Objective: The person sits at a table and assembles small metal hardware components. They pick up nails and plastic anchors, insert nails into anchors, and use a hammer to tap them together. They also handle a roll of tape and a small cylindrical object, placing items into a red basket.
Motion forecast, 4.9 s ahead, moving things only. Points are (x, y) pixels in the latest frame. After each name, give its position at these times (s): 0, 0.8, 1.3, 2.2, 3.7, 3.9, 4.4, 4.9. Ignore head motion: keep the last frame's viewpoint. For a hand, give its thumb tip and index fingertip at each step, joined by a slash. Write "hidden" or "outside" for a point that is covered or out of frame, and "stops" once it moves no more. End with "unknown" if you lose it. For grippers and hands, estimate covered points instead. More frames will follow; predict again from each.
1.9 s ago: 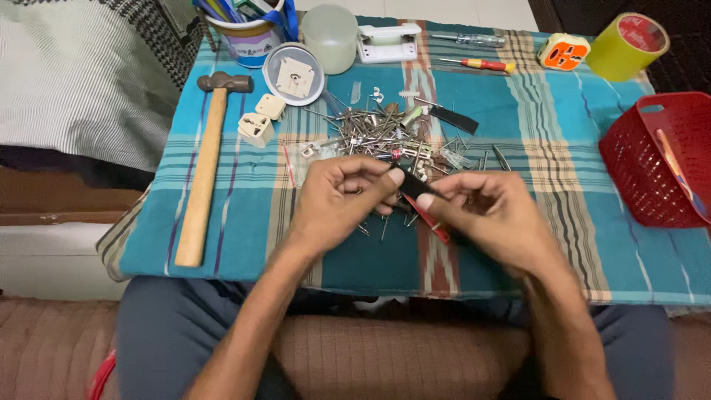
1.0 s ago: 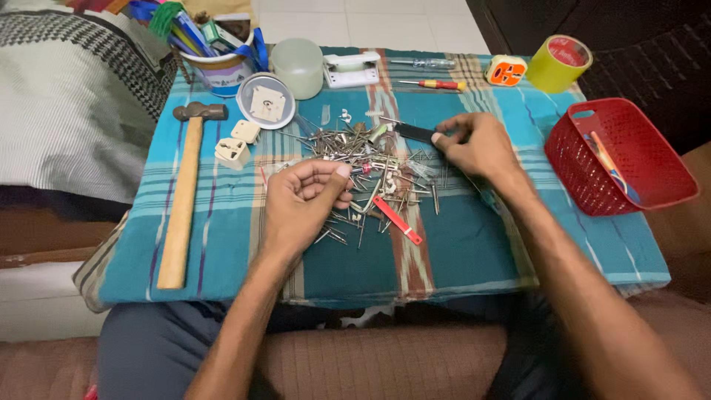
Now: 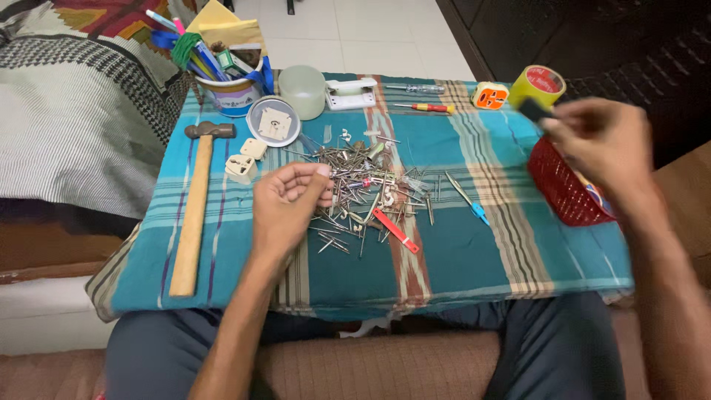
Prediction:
thin steel nail: (388, 139) hidden hidden (378, 194) (382, 197) (377, 195) (364, 193) (335, 175)
translucent plastic wall anchor: (371, 133) (371, 133) (366, 127) (350, 197) (360, 198) (351, 180) (344, 175) (310, 167)
left hand: (325, 172)/(328, 170) (315, 172)/(311, 168) (317, 175)/(313, 171) (352, 197)/(351, 187) (369, 205)/(370, 187) (352, 184)/(358, 175) (351, 178)/(362, 183) (322, 169)/(329, 162)
right hand: (551, 129)/(562, 120) (379, 133)/(379, 128) (383, 132)/(379, 129) (393, 201)/(388, 190) (396, 196)/(397, 189) (388, 201)/(392, 194) (371, 198)/(372, 200) (350, 168)/(346, 191)

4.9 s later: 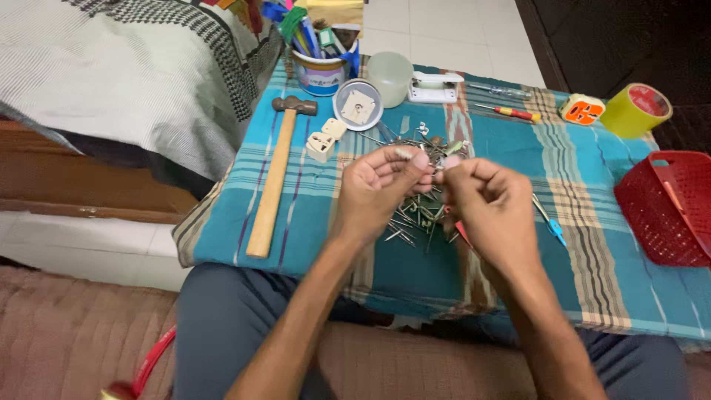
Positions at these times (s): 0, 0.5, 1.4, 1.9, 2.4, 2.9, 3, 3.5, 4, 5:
wooden-handled hammer: (278, 169) (278, 169) (324, 145) (472, 208) (448, 192) (429, 184) (425, 181) (421, 173) (389, 135) (378, 137)
thin steel nail: (431, 167) (371, 146) (253, 101) (368, 137) (328, 108) (321, 102) (326, 105) stops
translucent plastic wall anchor: (407, 154) (366, 152) (246, 110) (278, 111) (303, 111) (323, 112) (328, 115) (325, 115) (323, 116) (320, 118)
left hand: (421, 159)/(425, 153) (371, 160)/(369, 147) (246, 112)/(242, 103) (351, 147)/(358, 135) (328, 115)/(320, 108) (324, 116)/(320, 111) (326, 119)/(323, 115) (326, 117)/(321, 112) stops
right hand: (451, 163)/(439, 184) (370, 129)/(385, 139) (323, 150)/(318, 148) (465, 229)/(447, 216) (443, 205)/(426, 198) (424, 190)/(410, 191) (422, 190)/(409, 189) (415, 180)/(404, 179) (374, 139)/(388, 143) (363, 140)/(378, 144)

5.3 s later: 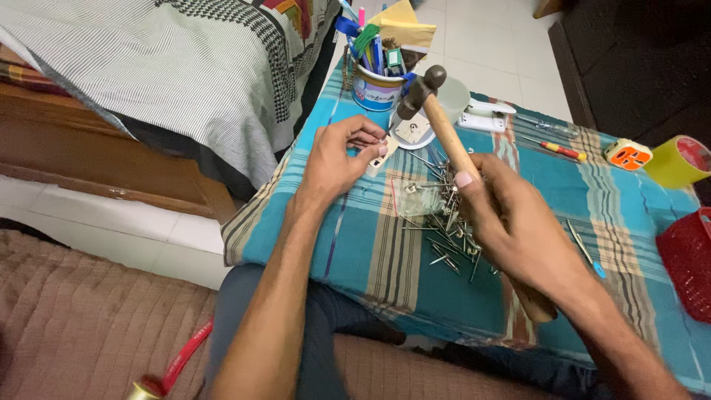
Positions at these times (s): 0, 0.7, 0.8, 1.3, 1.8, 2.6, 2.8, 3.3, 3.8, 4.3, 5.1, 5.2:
wooden-handled hammer: (467, 173) (458, 176) (463, 173) (456, 176) (475, 160) (474, 166) (464, 178) (459, 193) (376, 211) (388, 214) (393, 217) (393, 217)
thin steel nail: (388, 131) (387, 135) (388, 136) (386, 134) (385, 136) (387, 130) (390, 131) (356, 104) (324, 78) (395, 135) (524, 235) (525, 234)
translucent plastic wall anchor: (383, 143) (382, 145) (384, 145) (382, 144) (382, 145) (383, 138) (385, 140) (355, 118) (326, 96) (385, 142) (491, 223) (491, 222)
left hand: (385, 147)/(382, 135) (385, 149)/(374, 122) (385, 149)/(374, 122) (385, 150)/(374, 123) (383, 149)/(372, 123) (386, 140)/(373, 109) (388, 144)/(375, 113) (366, 124)/(352, 103) (332, 107)/(320, 93) (386, 134)/(386, 114) (499, 232)/(498, 217) (498, 234)/(499, 218)
right hand: (456, 177)/(457, 182) (451, 179)/(453, 186) (451, 176)/(451, 181) (449, 178)/(448, 181) (467, 169)/(462, 172) (464, 175)/(463, 169) (449, 180)/(454, 177) (451, 205)/(441, 201) (375, 224)/(383, 202) (409, 223)/(424, 205) (536, 246)/(534, 241) (542, 245)/(536, 242)

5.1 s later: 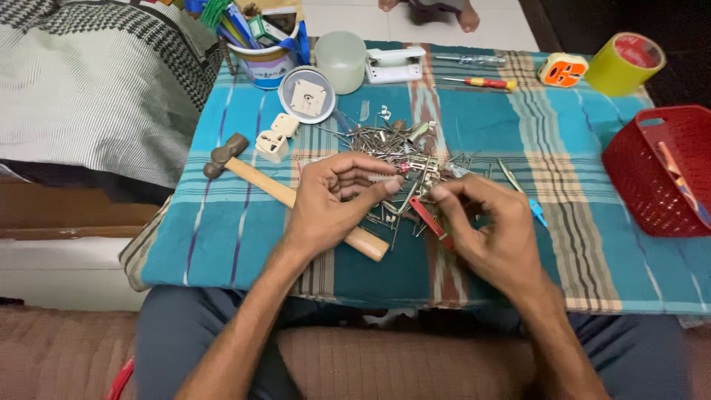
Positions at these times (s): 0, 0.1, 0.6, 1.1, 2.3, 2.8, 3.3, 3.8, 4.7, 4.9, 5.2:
thin steel nail: (420, 184) (422, 183) (443, 181) outside hidden hidden hidden hidden hidden hidden hidden
translucent plastic wall anchor: (384, 179) (384, 178) (387, 186) (380, 180) (452, 205) hidden hidden hidden hidden hidden hidden
metal cylindrical sleeve: (419, 131) (419, 131) (419, 131) (419, 131) (419, 131) (419, 131) (420, 132) (432, 135) (357, 153) (356, 153) (350, 150)
bolt with round brass knob: (399, 128) (399, 128) (399, 128) (399, 128) (399, 128) (399, 128) (399, 128) (399, 128) (399, 128) (399, 128) (439, 118)
left hand: (392, 187)/(392, 171) (392, 190)/(394, 171) (398, 194)/(401, 177) (390, 186)/(392, 169) (439, 212)/(445, 193) (360, 168)/(355, 159) (359, 169)/(353, 163) (372, 174)/(368, 166) (341, 144)/(355, 141) (340, 143)/(354, 141) (333, 141)/(349, 139)
right hand: (433, 194)/(433, 188) (439, 191)/(437, 188) (459, 193)/(460, 180) outside (476, 213)/(471, 192) (697, 163)/(709, 159) (408, 141)/(427, 119) (433, 144)/(442, 122) (406, 132)/(387, 118) (404, 135)/(396, 124) (446, 130)/(449, 121)

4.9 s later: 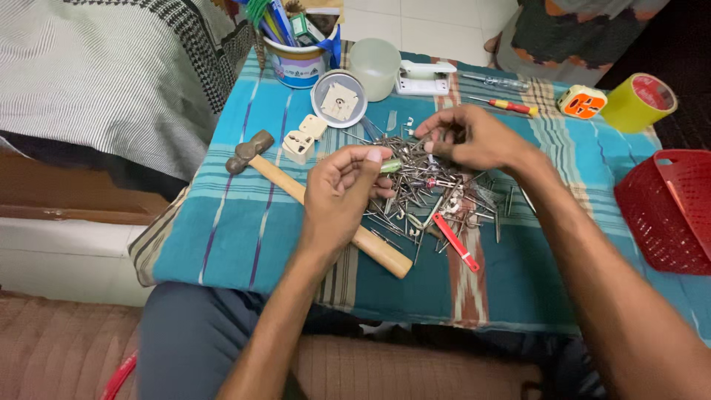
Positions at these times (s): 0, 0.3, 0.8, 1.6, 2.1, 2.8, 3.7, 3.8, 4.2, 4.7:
metal cylindrical sleeve: (389, 167) (384, 165) (422, 203) (416, 218) (413, 228) (417, 229) hidden hidden hidden hidden
bolt with round brass knob: (423, 144) (465, 140) (472, 204) (453, 217) (451, 212) (459, 215) (459, 213) (463, 206) (464, 212) (460, 214)
left hand: (377, 156)/(388, 155) (370, 154)/(383, 153) (434, 187)/(446, 186) (439, 199)/(421, 222) (451, 218)/(443, 212) (455, 206)/(447, 219) (448, 195)/(431, 220) stops
right hand: (429, 152)/(421, 140) (473, 152)/(475, 144) (498, 205)/(485, 202) (467, 223)/(456, 201) (474, 214)/(456, 205) (466, 222)/(454, 222) (480, 222)/(463, 211) (484, 230)/(476, 200) (488, 211)/(460, 200) (479, 220)/(460, 207)

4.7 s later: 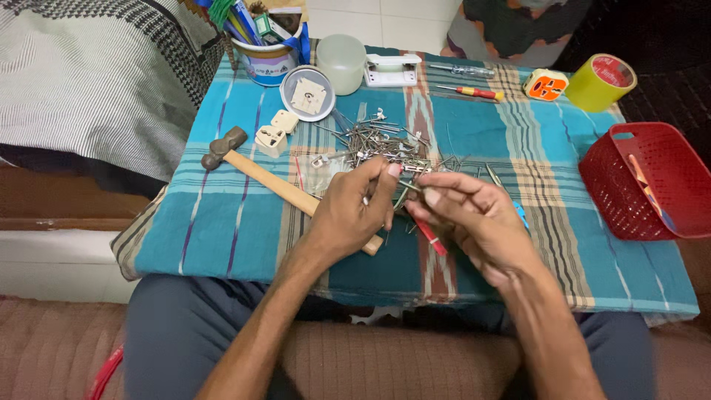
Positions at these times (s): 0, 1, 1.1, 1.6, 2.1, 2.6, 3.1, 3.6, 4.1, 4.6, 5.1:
metal cylindrical sleeve: hidden hidden hidden (366, 203) (385, 202) (391, 184) (380, 162) (375, 157) (401, 178) (408, 181) (389, 163)
bolt with round brass knob: (418, 190) (422, 199) (419, 200) (423, 196) (457, 197) (435, 222) (447, 220) (437, 227) (441, 222) hidden hidden
left hand: (399, 171)/(388, 196) (403, 178)/(393, 199) (401, 178)/(389, 200) (363, 150)/(371, 181) (374, 154)/(402, 181) (387, 174)/(395, 168) (381, 171)/(373, 155) (367, 152)/(380, 137) (402, 179)/(398, 154) (409, 190)/(405, 160) (392, 171)/(390, 138)
right hand: (437, 195)/(421, 185) (432, 179)/(400, 196) (428, 197)/(410, 197) (437, 188)/(418, 184) (457, 172)/(451, 179) (402, 210)/(399, 199) (412, 203)/(403, 202) (402, 209)/(387, 208) (410, 207)/(404, 188) (419, 199)/(413, 185) (427, 193)/(418, 192)

